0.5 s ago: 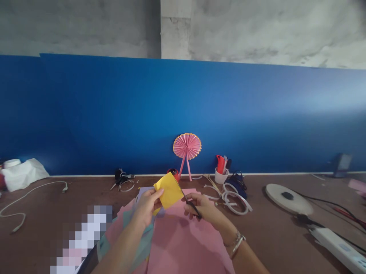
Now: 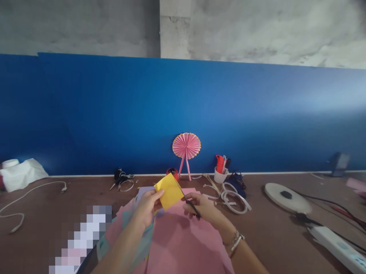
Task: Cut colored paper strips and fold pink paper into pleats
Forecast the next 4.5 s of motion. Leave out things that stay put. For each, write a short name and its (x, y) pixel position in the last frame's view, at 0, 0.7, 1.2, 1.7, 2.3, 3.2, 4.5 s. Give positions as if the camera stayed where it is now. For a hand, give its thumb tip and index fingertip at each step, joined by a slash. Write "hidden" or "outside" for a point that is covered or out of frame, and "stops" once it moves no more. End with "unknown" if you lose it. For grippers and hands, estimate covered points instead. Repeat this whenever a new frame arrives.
black-handled scissors: (187, 201) (188, 201) (187, 201) (202, 190) (195, 191) (189, 202) (188, 204)
yellow paper square: (169, 191) (172, 194) (171, 194) (170, 202) (176, 206) (163, 186) (166, 187)
left hand: (165, 191)/(167, 190) (168, 192)/(169, 192) (168, 192)/(169, 192) (169, 199)/(170, 194) (173, 196)/(172, 195) (157, 183)/(155, 184) (160, 185)/(158, 186)
right hand: (183, 206)/(182, 202) (182, 204)/(181, 203) (181, 203)/(181, 203) (192, 195)/(194, 187) (188, 196)/(190, 190) (184, 210)/(184, 205) (181, 211)/(182, 208)

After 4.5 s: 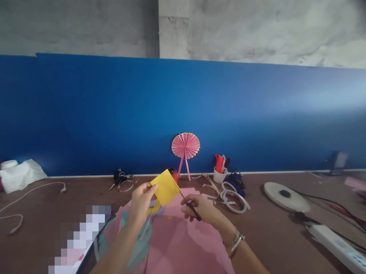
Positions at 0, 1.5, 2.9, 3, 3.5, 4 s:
yellow paper square: (165, 187) (165, 188) (167, 190) (168, 191) (171, 194) (171, 194)
left hand: (159, 185)/(158, 186) (160, 185)/(157, 187) (162, 186)/(159, 188) (163, 188)/(161, 189) (166, 190)/(165, 191) (166, 190)/(164, 190)

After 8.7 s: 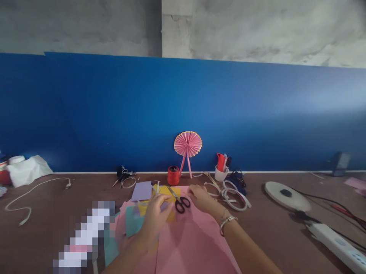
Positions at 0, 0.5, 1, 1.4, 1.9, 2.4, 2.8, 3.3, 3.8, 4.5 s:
left hand: (169, 202)/(171, 199) (167, 205)/(168, 208) (162, 218)/(159, 222) (163, 220)/(162, 224) (160, 223)/(161, 224) (159, 223)/(161, 225) (157, 225)/(160, 226) (157, 224)/(159, 227) (155, 224)/(160, 227) (152, 222)/(160, 220)
right hand: (191, 192)/(189, 196) (177, 207)/(172, 208) (179, 216)/(172, 217) (183, 217)/(177, 219) (183, 221)/(177, 221) (182, 221)/(178, 220) (183, 222)/(177, 218) (183, 223)/(178, 219) (183, 223)/(178, 219) (187, 223)/(181, 217)

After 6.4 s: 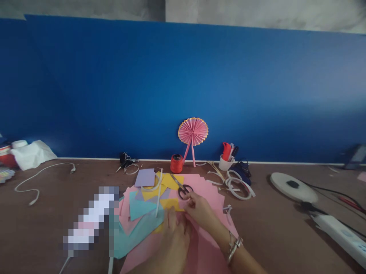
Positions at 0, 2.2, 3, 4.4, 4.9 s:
right hand: (190, 209)/(184, 201) (189, 208)/(182, 200) (190, 209)/(183, 201) (195, 203)/(187, 196) (197, 209)/(193, 200)

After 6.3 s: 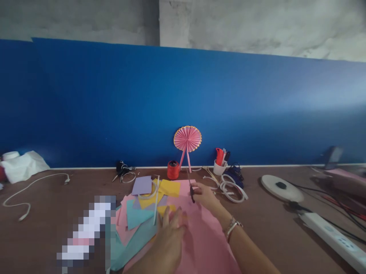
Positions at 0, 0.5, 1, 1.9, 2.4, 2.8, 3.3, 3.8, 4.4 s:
black-handled scissors: (191, 190) (178, 178) (178, 178) (201, 176) (194, 176) (195, 190) (190, 190) stops
yellow paper square: (170, 187) (170, 187) (171, 189) (188, 188) (188, 193) (169, 175) (174, 177) (176, 180) (176, 180)
left hand: (181, 239)/(185, 228) (181, 234)/(184, 233) (184, 238)/(186, 229) (185, 231)/(190, 223) (182, 192)/(182, 195) (171, 178)/(170, 175) (176, 179)/(174, 177) (179, 181)/(178, 179) (179, 182)/(177, 180)
right hand: (193, 195)/(189, 186) (182, 184)/(178, 178) (183, 184)/(179, 178) (202, 183)/(200, 175) (199, 183)/(195, 177) (190, 193)/(192, 188) (186, 194)/(186, 192) stops

